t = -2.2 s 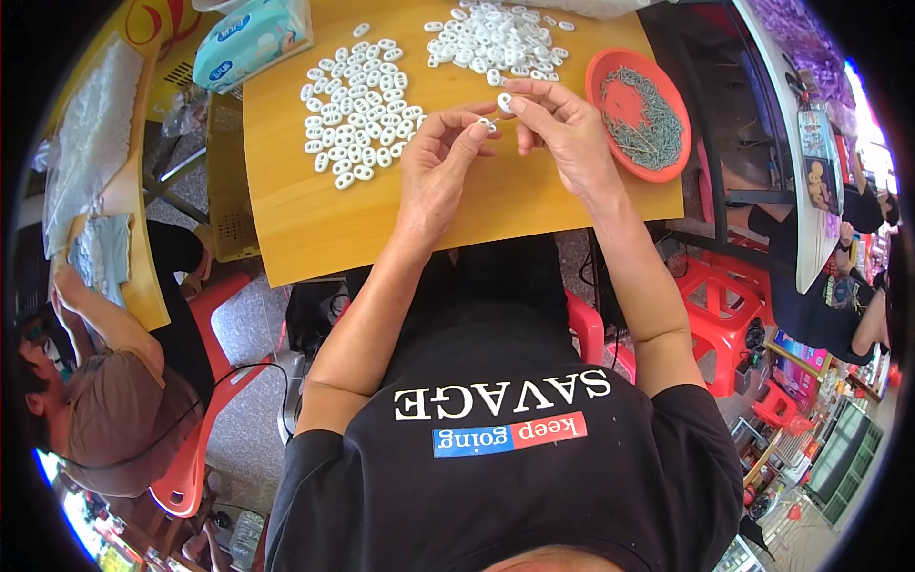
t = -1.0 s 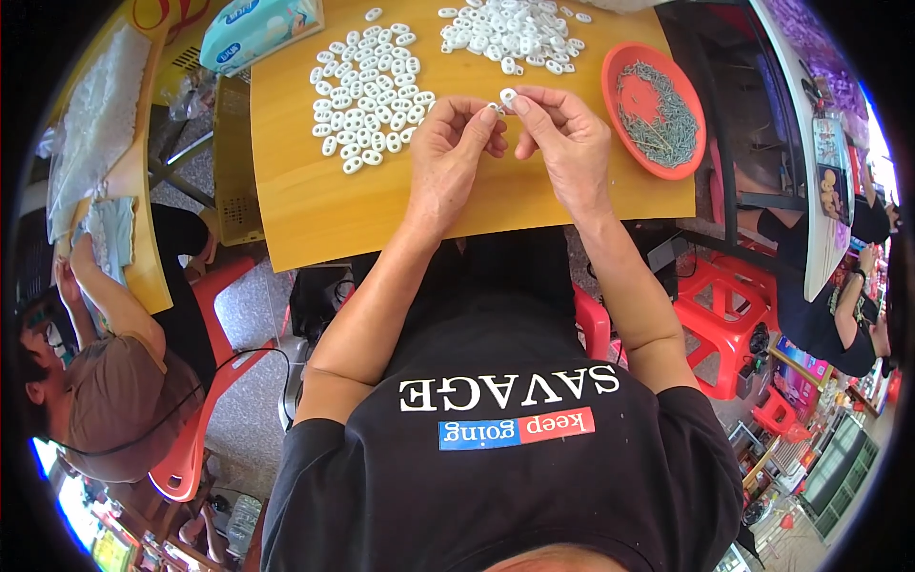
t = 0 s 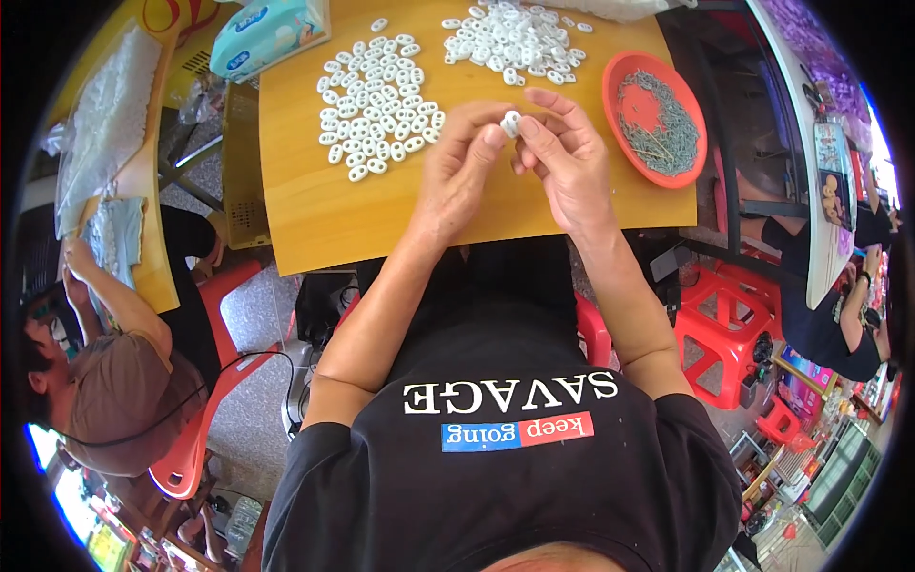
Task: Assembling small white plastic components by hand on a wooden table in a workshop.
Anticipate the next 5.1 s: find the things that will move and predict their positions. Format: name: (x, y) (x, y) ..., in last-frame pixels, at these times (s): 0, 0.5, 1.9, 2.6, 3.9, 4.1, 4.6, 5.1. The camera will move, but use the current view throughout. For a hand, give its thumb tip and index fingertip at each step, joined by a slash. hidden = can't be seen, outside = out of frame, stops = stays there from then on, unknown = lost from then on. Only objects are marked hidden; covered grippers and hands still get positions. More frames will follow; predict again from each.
white oval plastic piece: (508, 127) (488, 141) hidden hidden hidden hidden hidden hidden
white oval plastic piece: (513, 122) (489, 139) hidden hidden hidden hidden hidden hidden
white oval plastic piece: hidden hidden (523, 90) (528, 113) (521, 129) (524, 135) stops
left hand: (500, 127)/(511, 110) (492, 145)/(516, 141) (501, 153)/(506, 128) (520, 125)/(522, 115) (515, 133)/(517, 123) (522, 141)/(521, 135) (515, 139)/(514, 137) (515, 139)/(514, 138)
right hand: (530, 123)/(528, 97) (503, 145)/(509, 93) (528, 97)/(538, 91) (539, 119)/(527, 122) (532, 134)/(531, 118) (540, 137)/(537, 122) (643, 124)/(644, 121) (641, 104)/(644, 104)

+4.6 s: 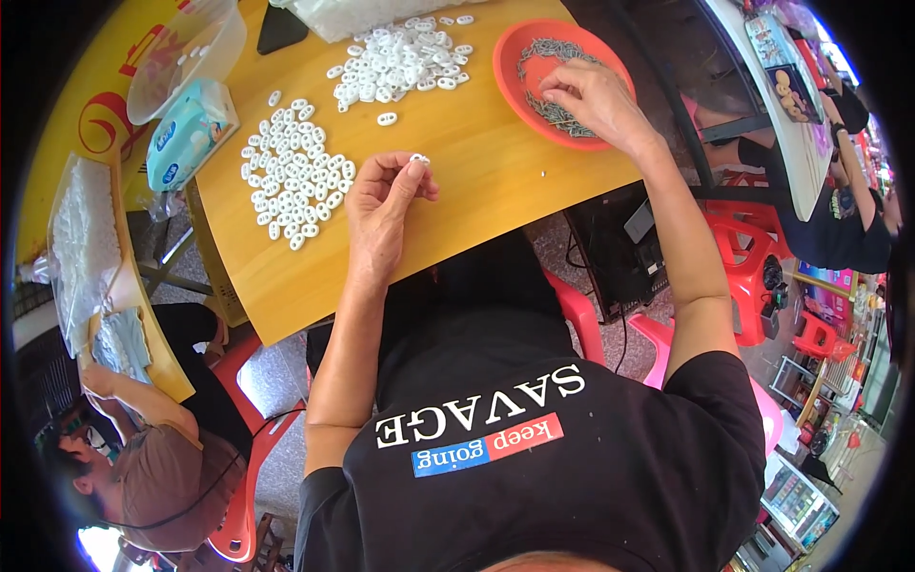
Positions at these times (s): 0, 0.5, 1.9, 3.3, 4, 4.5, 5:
right hand: (553, 91)/(554, 88) (545, 72)/(550, 71) (549, 90)/(557, 87) (562, 85)/(568, 83) (559, 75)/(565, 72) (434, 144)/(427, 136) (425, 136)/(425, 136)

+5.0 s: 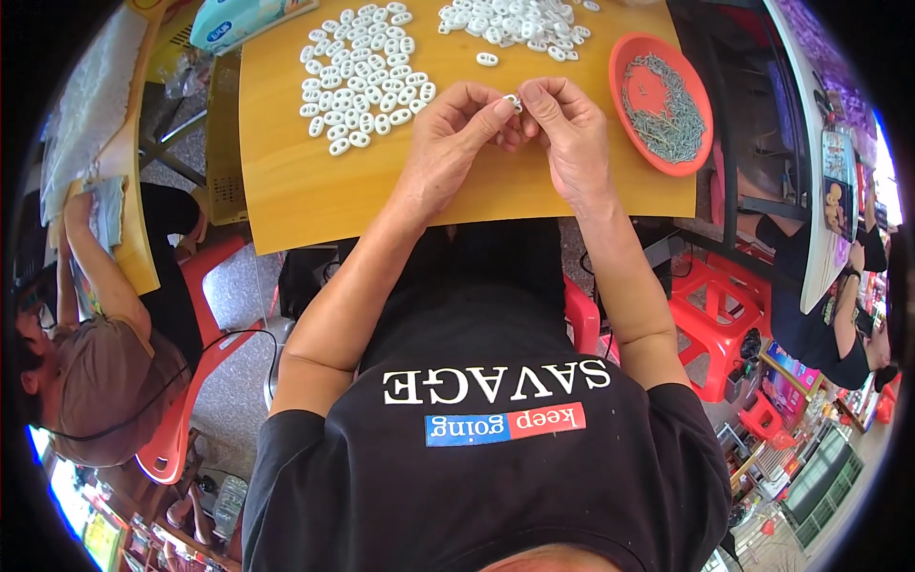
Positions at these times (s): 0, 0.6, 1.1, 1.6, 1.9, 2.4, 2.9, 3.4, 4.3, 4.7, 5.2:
right hand: (529, 92)/(523, 91) (525, 88)/(523, 92) (520, 85)/(522, 97) (529, 80)/(525, 93) (524, 81)/(518, 94) (533, 80)/(522, 87) (534, 82)/(524, 89) (531, 82)/(521, 89) (515, 99)/(522, 86) (517, 103)/(532, 104) (512, 107)/(530, 109)

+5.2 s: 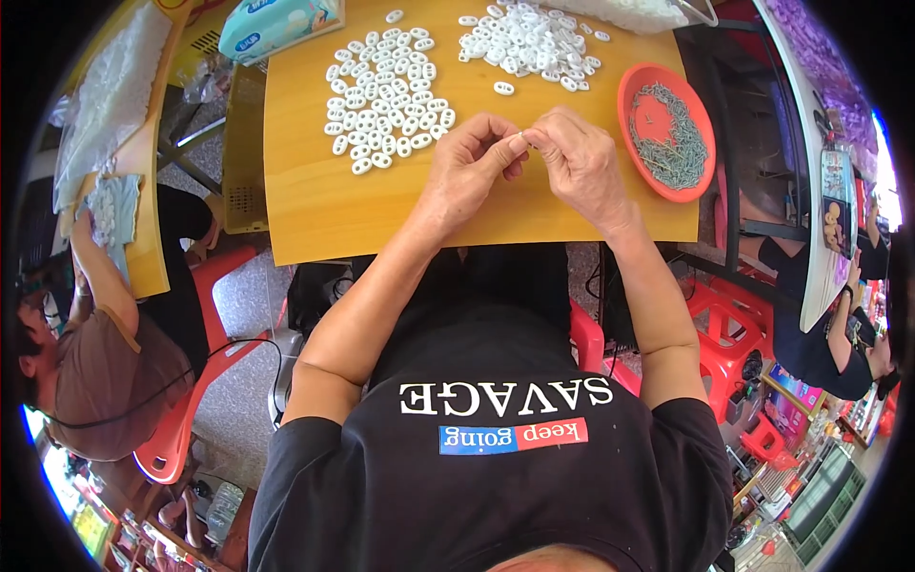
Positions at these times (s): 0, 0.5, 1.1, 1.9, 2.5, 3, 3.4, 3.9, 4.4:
white oval plastic piece: (520, 136) (516, 128) (510, 118) (500, 113) (501, 113) (510, 119) (511, 119) (509, 122) (517, 127)
white oval plastic piece: (503, 87) (502, 88) (533, 104) (516, 113) (527, 113) (528, 113) (527, 114) (515, 119) (517, 125)
right hand: (527, 136)/(542, 138) (504, 94)/(508, 82) (545, 96)/(519, 87) (526, 124)/(514, 99) (531, 109)/(519, 108) (538, 107)/(525, 95) (535, 111)/(524, 97) (523, 116)/(514, 104) (532, 125)/(541, 78)

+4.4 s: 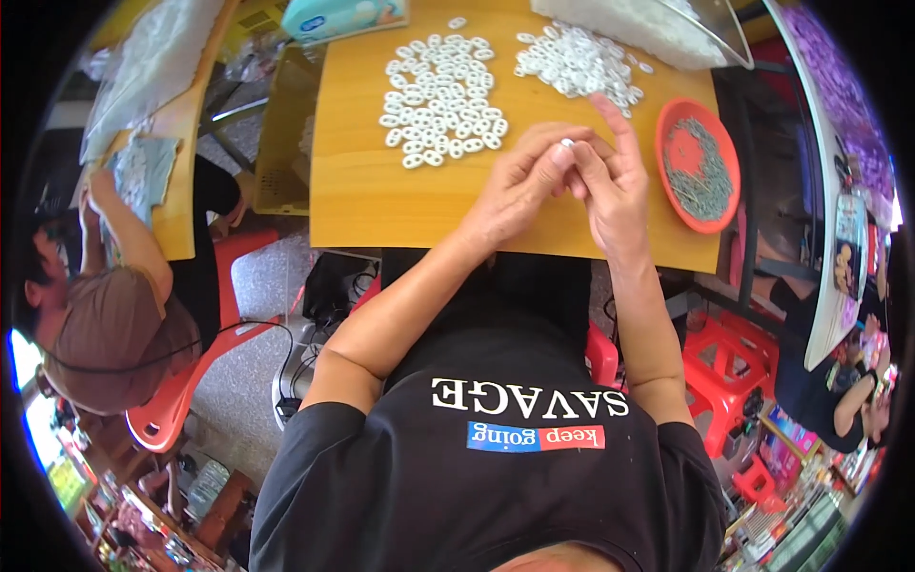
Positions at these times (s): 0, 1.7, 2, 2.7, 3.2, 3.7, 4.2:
left hand: (570, 152)/(584, 139) (201, 476)/(213, 450) (99, 368)/(112, 368) (579, 535)/(552, 470) (553, 214)/(540, 237) (561, 153)/(571, 186) (578, 171)/(574, 193)
right hand: (581, 144)/(591, 102) (555, 147)/(546, 131) (556, 149)/(545, 137) (549, 147)/(539, 135) (573, 161)/(564, 144) (692, 146)/(691, 143) (628, 117)/(631, 113)

